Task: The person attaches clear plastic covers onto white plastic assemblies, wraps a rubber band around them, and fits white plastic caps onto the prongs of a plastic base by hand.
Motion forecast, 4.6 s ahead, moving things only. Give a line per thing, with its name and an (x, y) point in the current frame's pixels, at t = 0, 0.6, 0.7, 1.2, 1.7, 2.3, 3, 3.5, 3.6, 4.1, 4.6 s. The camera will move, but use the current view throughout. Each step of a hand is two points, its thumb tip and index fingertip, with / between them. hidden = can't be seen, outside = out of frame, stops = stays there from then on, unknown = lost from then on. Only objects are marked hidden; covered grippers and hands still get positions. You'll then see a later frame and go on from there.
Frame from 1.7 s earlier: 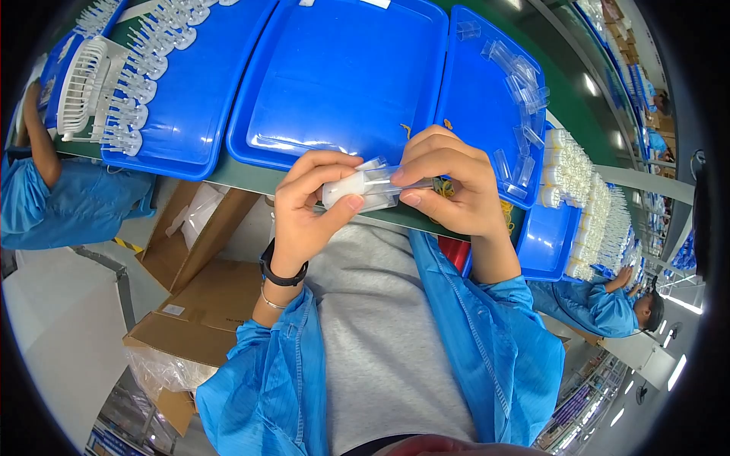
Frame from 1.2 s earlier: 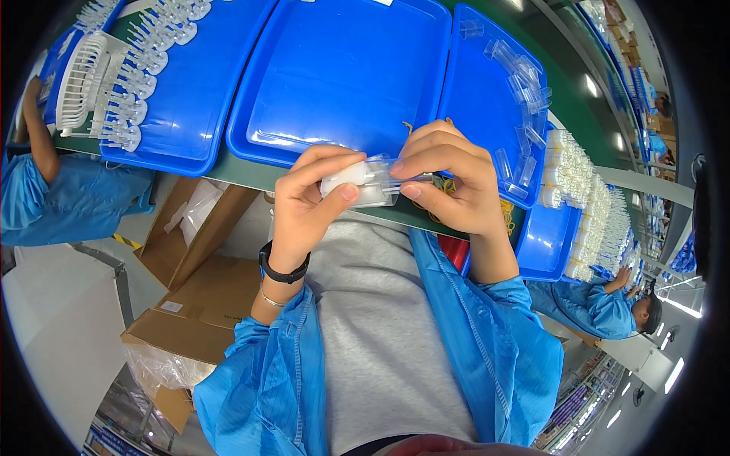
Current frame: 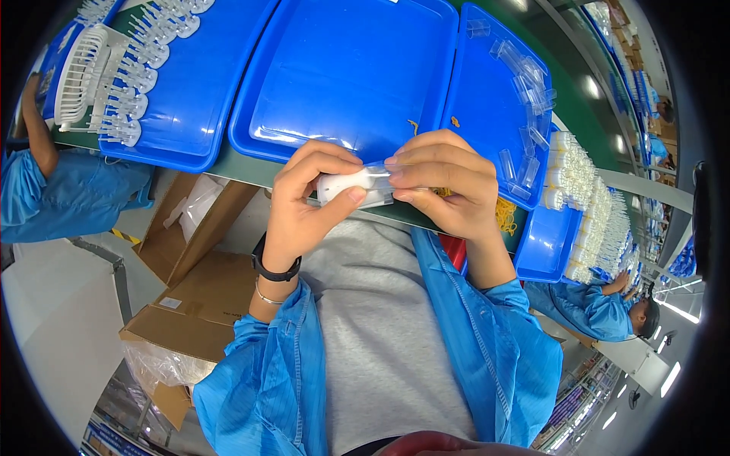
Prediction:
white cylindrical plastic assembly: (354, 187) (358, 159) (362, 169) (372, 183) (366, 167) (373, 182) (373, 156) (387, 156) (394, 162) (351, 168) (323, 160)
clear plastic cover: (390, 179) (414, 150) (409, 157) (382, 167) hidden hidden hidden hidden hidden hidden hidden
left hand: (361, 191)/(356, 169) (335, 181)/(326, 128) (336, 183)/(332, 131) (336, 177)/(351, 144) (326, 168)/(341, 133) (337, 173)/(355, 149) (350, 167)/(353, 130) (348, 157)/(376, 139) (361, 169)/(382, 143) (343, 168)/(384, 158) (329, 166)/(346, 158)
right hand: (397, 191)/(398, 176) (410, 155)/(399, 137) (410, 157)/(395, 146) (387, 215)/(366, 162) (406, 161)/(378, 140) (413, 177)/(393, 161) (413, 144)/(380, 107) (425, 146)/(377, 118) (413, 138)/(379, 128) (419, 148)/(422, 103) (462, 178)/(464, 171)

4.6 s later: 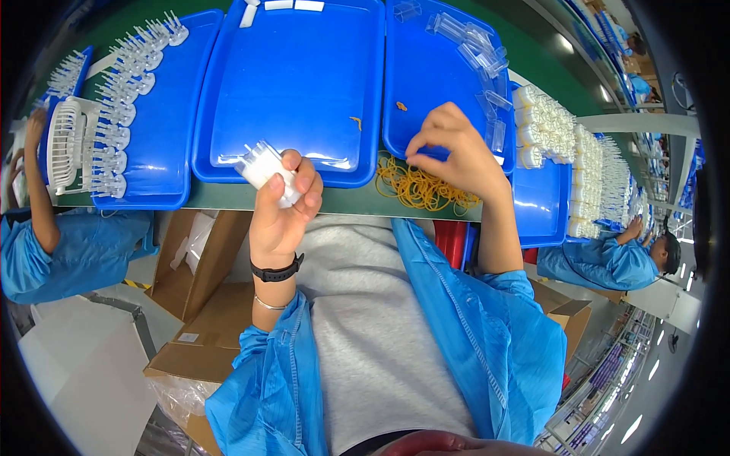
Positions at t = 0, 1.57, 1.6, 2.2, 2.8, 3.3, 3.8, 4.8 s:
white cylindrical plastic assembly: (269, 173) (316, 157) (318, 157) (329, 160) (324, 158) (323, 159) (275, 175) (308, 190)
left hand: (273, 177)/(292, 166) (299, 152)/(333, 123) (301, 151)/(336, 123) (313, 148)/(348, 141) (321, 179)/(323, 130) (311, 173)/(322, 135) (287, 176)/(287, 138) (338, 198)/(325, 171)
right hand: (419, 159)/(419, 151) (384, 173)/(386, 102) (369, 178)/(370, 104) (349, 189)/(334, 131) (388, 148)/(378, 115) (389, 126)/(383, 121) (348, 156)/(347, 147) (336, 151)/(349, 139)

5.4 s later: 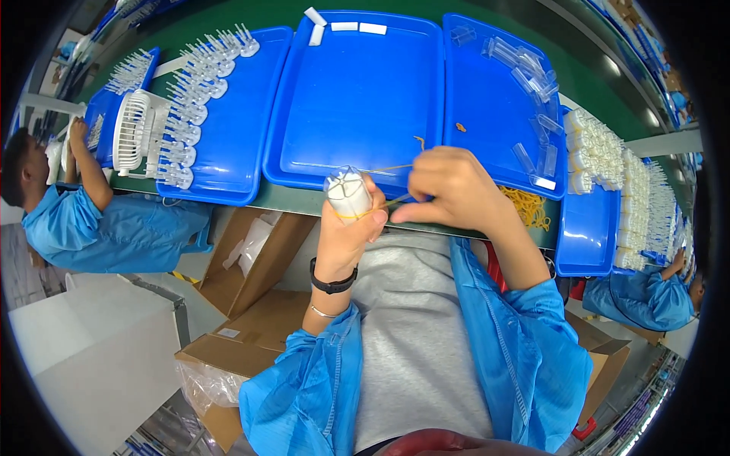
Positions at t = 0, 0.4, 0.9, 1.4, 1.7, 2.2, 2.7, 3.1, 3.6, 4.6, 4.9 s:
white cylindrical plastic assembly: (349, 196) (381, 229) (376, 217) (381, 203) (377, 202) (379, 197) (385, 195) (386, 190) (385, 184) (598, 202) (586, 190)
yellow rubber band: (382, 192) (403, 198) (371, 216) (367, 217) (363, 214) (380, 201) (386, 193) (387, 187) (386, 178) (597, 206) (584, 194)
left hand: (387, 214)/(373, 186) (398, 223)/(382, 201) (387, 217)/(376, 191) (410, 222)/(365, 150) (404, 216)/(341, 146) (386, 203)/(392, 165) (377, 194)/(405, 184) (369, 186)/(407, 188) (359, 174)/(406, 173) (233, 383)/(242, 375) (246, 424)/(249, 415)
right hand: (404, 215)/(421, 195) (434, 191)/(407, 159) (388, 231)/(374, 208) (376, 235)/(367, 183) (374, 236)/(366, 179) (382, 228)/(371, 164) (387, 225)/(378, 162) (386, 223)/(381, 157) (391, 224)/(385, 149) (590, 212)/(614, 200) (576, 200)/(598, 188)

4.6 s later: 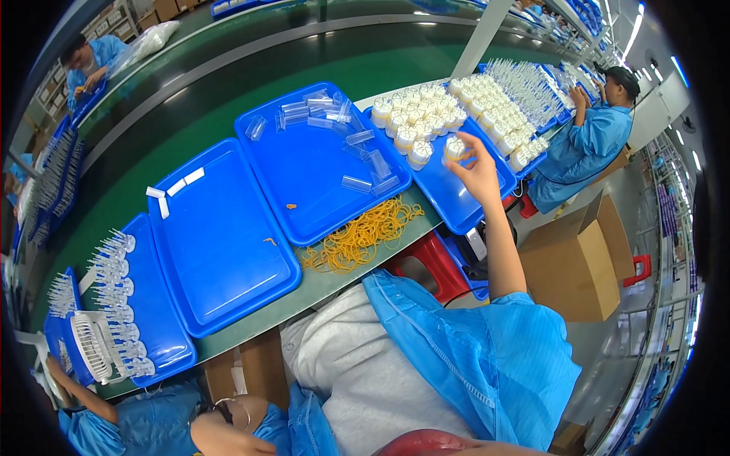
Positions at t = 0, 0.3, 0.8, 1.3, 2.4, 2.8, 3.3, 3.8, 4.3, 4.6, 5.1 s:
white cylindrical plastic assembly: (454, 149) (441, 149) (436, 150) (436, 150) (436, 150) (436, 150) (436, 150) hidden hidden hidden hidden
white pronged plastic base: (123, 285) (123, 285) (123, 285) (123, 285) (197, 307) (209, 305) (218, 300) (231, 298) (236, 297) (240, 293) (254, 289)
white plastic cap: (194, 176) (194, 176) (194, 176) (194, 176) (197, 183) (198, 186) (190, 226) (183, 270) (188, 289) (190, 296) (218, 310)
left hand: outside outside outside outside (182, 334)/(170, 314) (189, 335)/(180, 315) (197, 332)/(185, 311) (208, 331)/(194, 310) (211, 328)/(200, 305) (219, 322)/(205, 304) (237, 312)/(214, 298)
right hand: (451, 164)/(463, 135) (438, 165)/(447, 139) (411, 152)/(430, 97) (148, 271)/(138, 263) (190, 202)/(183, 198) (210, 178)/(206, 173) (214, 220)/(208, 209) (226, 232)/(207, 231) (242, 264)/(212, 263) (240, 266)/(214, 268) (258, 289)/(231, 295)

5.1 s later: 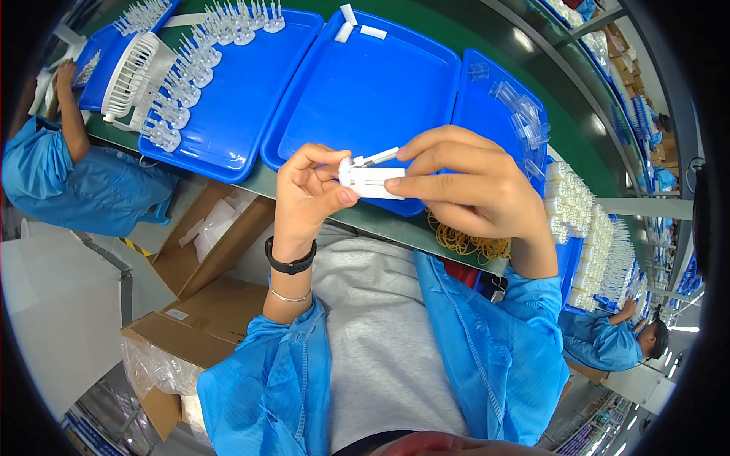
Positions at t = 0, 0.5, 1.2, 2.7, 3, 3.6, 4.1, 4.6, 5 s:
white pronged plastic base: (356, 176) (351, 161) (331, 151) (349, 161) (358, 167) (362, 154) (331, 148) (332, 153) (342, 157)
white plastic cap: (379, 182) (367, 163) (347, 153) (368, 168) (368, 179) (381, 157) (344, 150) (347, 160) (361, 167)
white plastic cap: (373, 32) (373, 32) (373, 64) (386, 146) (368, 162) (376, 146) (335, 141) (341, 152) (358, 161)
white plastic cap: (343, 32) (343, 32) (343, 32) (343, 32) (343, 32) (343, 32) (361, 65) (392, 117) (390, 132)
left hand: (355, 190)/(342, 155) (347, 176)/(338, 138) (311, 159)/(305, 133) (337, 168)/(331, 142) (344, 170)/(344, 142) (345, 164)/(347, 131) (306, 157)/(315, 128) (313, 163)/(309, 129) (330, 170)/(323, 130)
right hand: (420, 201)/(402, 182) (401, 58)/(393, 37) (381, 76)/(383, 62) (417, 168)/(403, 145) (394, 186)/(372, 164) (368, 44)/(352, 27) (363, 67)/(363, 58) (402, 122)/(400, 111) (410, 140)/(398, 126)

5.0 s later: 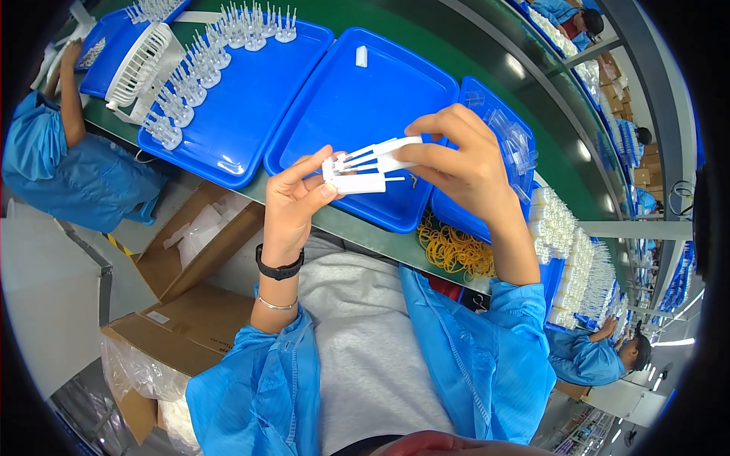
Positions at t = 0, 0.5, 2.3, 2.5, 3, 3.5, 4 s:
white pronged plastic base: (340, 173) (351, 189) (325, 166) (331, 170) (333, 172) (334, 181) (334, 181)
white plastic cap: (362, 185) (373, 206) (348, 170) (354, 174) (356, 178) (356, 187) (357, 190)
white plastic cap: (360, 179) (371, 196) (345, 161) (351, 167) (353, 170) (354, 180) (355, 182)
white plastic cap: (398, 154) (374, 178) (338, 151) (345, 158) (347, 162) (348, 170) (350, 173)
white plastic cap: (362, 56) (362, 56) (395, 108) (393, 136) (383, 143) (382, 152) (383, 154)
left hand: (333, 186)/(329, 146) (344, 203)/(346, 159) (320, 178)/(317, 145) (328, 180)/(322, 144) (337, 189)/(326, 146) (334, 198)/(327, 154) (334, 197)/(327, 154)
right hand: (414, 163)/(406, 149) (397, 188)/(375, 179) (390, 117)/(397, 105) (401, 141)/(405, 127) (405, 152)/(395, 136) (402, 159)/(395, 145) (405, 162)/(403, 153)

